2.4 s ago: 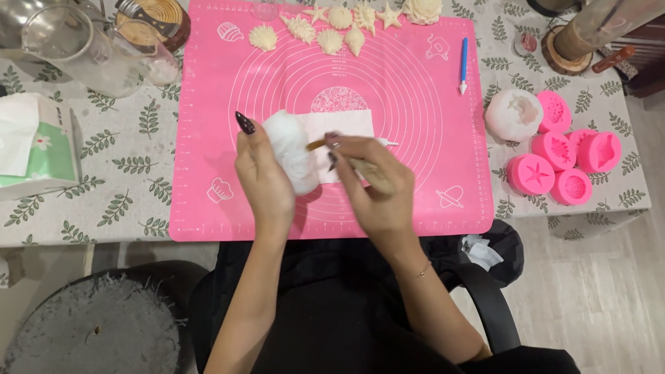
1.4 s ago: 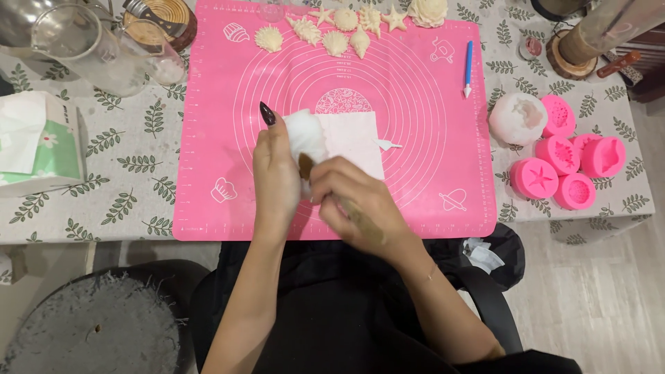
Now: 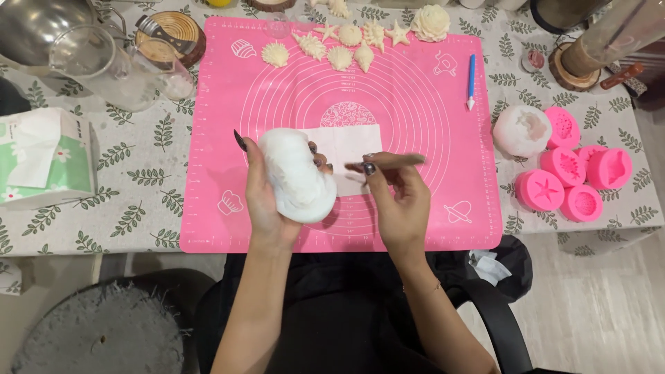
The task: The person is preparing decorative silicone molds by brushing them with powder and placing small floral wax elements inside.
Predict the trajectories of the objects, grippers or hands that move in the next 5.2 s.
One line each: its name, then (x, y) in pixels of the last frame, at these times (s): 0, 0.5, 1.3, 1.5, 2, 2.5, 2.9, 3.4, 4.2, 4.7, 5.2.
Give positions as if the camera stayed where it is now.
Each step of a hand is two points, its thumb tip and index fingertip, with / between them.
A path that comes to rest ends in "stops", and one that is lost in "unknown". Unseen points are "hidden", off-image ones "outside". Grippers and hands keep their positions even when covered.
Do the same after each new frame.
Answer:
white silicone rose mold: (297, 177) (308, 187) (317, 175) (324, 173) (328, 178) (348, 161) (347, 159) (354, 154) (356, 178) (350, 191) (354, 197)
flat wooden-handled brush: (382, 163) (399, 153) (370, 175) (369, 176) (376, 177) (398, 168) (402, 161) (403, 154) (395, 172) (391, 174) (404, 184)
left hand: (240, 143)/(300, 139) (281, 156)/(308, 147) (287, 149)/(302, 143) (290, 138)/(320, 137) (301, 136)/(320, 135) (354, 170)/(320, 130) (352, 181)/(352, 169) (366, 198)/(382, 145) (371, 215)/(376, 146) (367, 214)/(339, 188) (368, 215)/(353, 183)
right hand: (371, 171)/(370, 161) (379, 167)/(372, 159) (353, 172)/(342, 181) (357, 176)/(335, 172) (363, 177)/(338, 165) (367, 171)/(387, 142) (378, 162)/(376, 149) (388, 156)/(378, 158) (384, 171)/(359, 161) (373, 169)/(353, 174) (384, 184)/(357, 188)

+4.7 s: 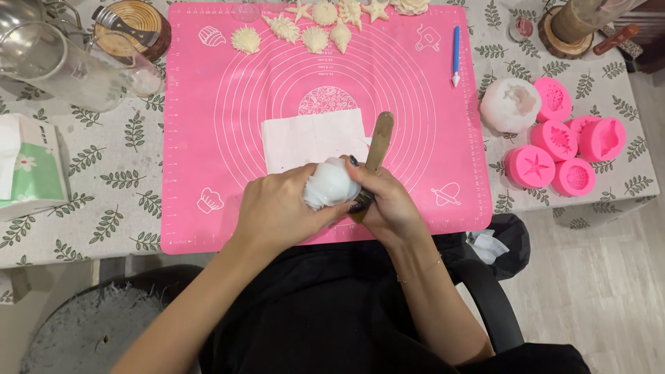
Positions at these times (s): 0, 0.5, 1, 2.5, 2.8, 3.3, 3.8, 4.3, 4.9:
white silicone rose mold: (331, 184) (335, 190) (340, 197) (312, 189) (311, 186) (311, 184) (311, 178) (312, 176) (318, 176)
flat wooden-handled brush: (373, 164) (386, 174) (386, 167) (441, 152) (402, 169) (370, 195) (351, 188) (362, 171) (377, 173)
left hand: (350, 207)/(320, 182) (350, 209)/(334, 176) (353, 214)/(348, 124) (331, 186)/(329, 177) (331, 179)/(326, 172) (327, 179)/(325, 172) (319, 180)/(318, 168) (329, 176)/(315, 165) (335, 183)/(325, 169)
right hand: (353, 160)/(334, 166) (364, 176)/(339, 181) (362, 165)/(342, 161) (431, 119)/(417, 135) (374, 175)/(367, 162) (344, 177)/(340, 165) (342, 173)/(336, 159) (342, 169)/(336, 155) (349, 161)/(349, 155)

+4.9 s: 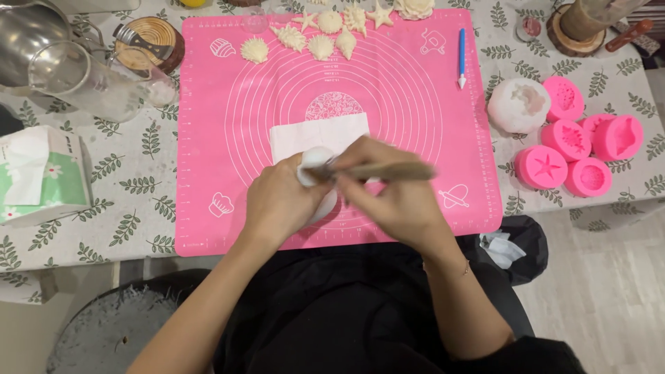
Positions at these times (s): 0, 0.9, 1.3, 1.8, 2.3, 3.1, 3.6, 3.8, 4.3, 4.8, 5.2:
white silicone rose mold: (317, 177) (318, 170) (326, 170) (320, 173) (332, 159) (349, 173) (331, 154) (334, 156) (339, 169) (336, 183) (335, 183)
flat wooden-handled brush: (372, 171) (384, 169) (397, 149) (417, 125) (364, 174) (410, 159) (395, 156) (410, 149) (409, 156) (397, 172) (398, 174)
left hand: (334, 183)/(324, 169) (332, 178)/(314, 165) (338, 182)/(315, 168) (336, 181)/(312, 167) (299, 133)/(303, 147) (286, 135)/(296, 116) (318, 138)/(305, 124) (308, 137)/(311, 132) (296, 133)/(325, 131) (299, 134)/(334, 141) (304, 137)/(330, 134)
right hand: (343, 160)/(344, 155) (351, 167)/(342, 156) (363, 163)/(356, 157) (387, 132)/(385, 130) (328, 185)/(331, 187) (380, 173)/(378, 153) (356, 168)/(371, 144) (365, 157)/(362, 150) (377, 160)/(354, 150) (367, 180)/(348, 170) (370, 181)/(354, 174)

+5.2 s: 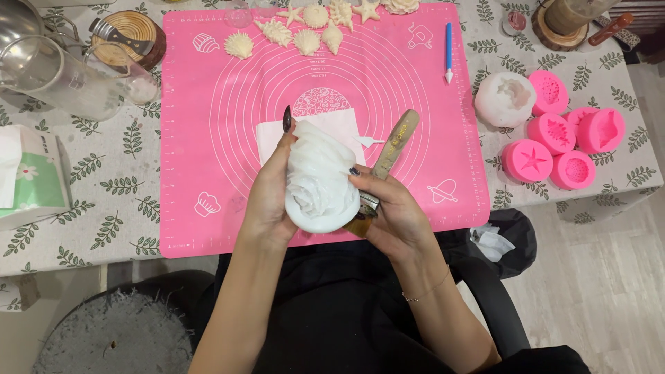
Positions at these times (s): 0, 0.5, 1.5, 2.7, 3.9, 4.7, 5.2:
white silicone rose mold: (321, 179) (310, 160) (331, 167) (328, 174) (321, 186) (332, 203) (323, 218)
flat wooden-handled brush: (383, 169) (363, 156) (380, 155) (378, 155) (371, 164) (375, 171) (357, 170)
left hand: (288, 133)/(316, 130) (277, 128)/(289, 136) (357, 216)/(325, 129) (325, 205)/(308, 160) (317, 217)/(295, 178) (342, 237)/(326, 210) (333, 244)/(319, 226)
right hand: (356, 176)/(341, 170) (335, 170)/(339, 150) (356, 161)/(340, 157) (357, 150)/(334, 150) (345, 164)/(339, 181) (350, 166)/(332, 171) (332, 180)/(322, 188)

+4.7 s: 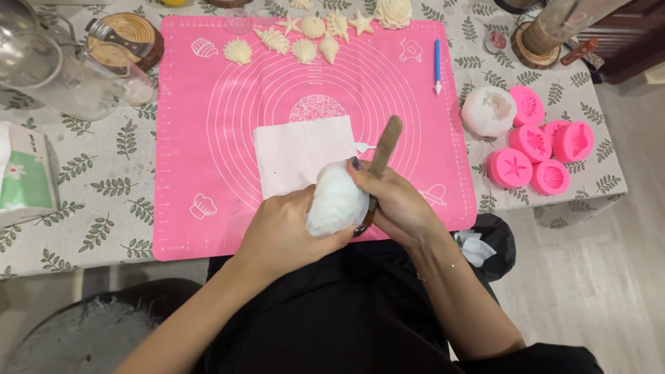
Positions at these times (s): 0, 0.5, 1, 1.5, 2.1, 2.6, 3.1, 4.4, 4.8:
white silicone rose mold: (338, 199) (330, 213) (303, 166) (292, 151) (291, 144) (288, 137) (294, 139) (306, 161) (308, 163)
flat wooden-handled brush: (378, 169) (363, 168) (381, 118) (350, 148) (360, 138) (361, 136) (367, 139) (364, 161) (349, 179)
left hand: (349, 231)/(332, 206) (340, 238)/(326, 221) (316, 177)/(302, 176) (309, 162)/(295, 160) (309, 154)/(294, 153) (308, 149)/(294, 148) (313, 150)/(298, 148) (294, 177)/(277, 170) (293, 186)/(278, 171)
right hand: (355, 164)/(337, 170) (339, 177)/(328, 185) (385, 122)/(365, 127) (342, 152)/(328, 148) (350, 140)/(339, 139) (353, 139)/(340, 135) (356, 141)/(349, 143) (351, 159)/(339, 151) (328, 185)/(319, 181)

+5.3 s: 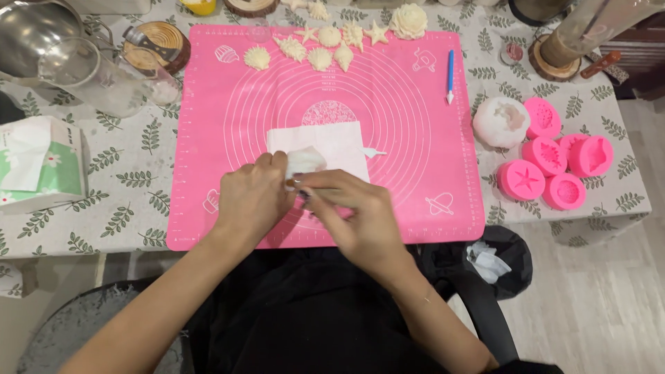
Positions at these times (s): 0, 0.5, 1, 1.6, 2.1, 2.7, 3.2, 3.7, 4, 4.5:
white silicone rose mold: (304, 166) (285, 163) (297, 158) (350, 137) (330, 143) (305, 143) (306, 130) (309, 146) stops
flat wooden-handled brush: (330, 193) (426, 145) (420, 154) stops
left hand: (288, 182)/(275, 172) (299, 169)/(294, 181) (306, 158)/(272, 143) (278, 153)/(272, 126) (301, 136)/(303, 131) (265, 128)/(295, 124) (265, 122)/(278, 115) (326, 179)/(298, 94) (334, 184)/(289, 101) (334, 178)/(284, 90)
right hand: (311, 198)/(301, 190) (414, 151)/(424, 156) (313, 155)/(320, 136) (368, 131)/(367, 112) (352, 142)/(354, 127) (337, 131)/(317, 127) (331, 135)/(328, 115) (330, 146)/(319, 114) (322, 206)/(306, 149) (315, 214)/(327, 129)

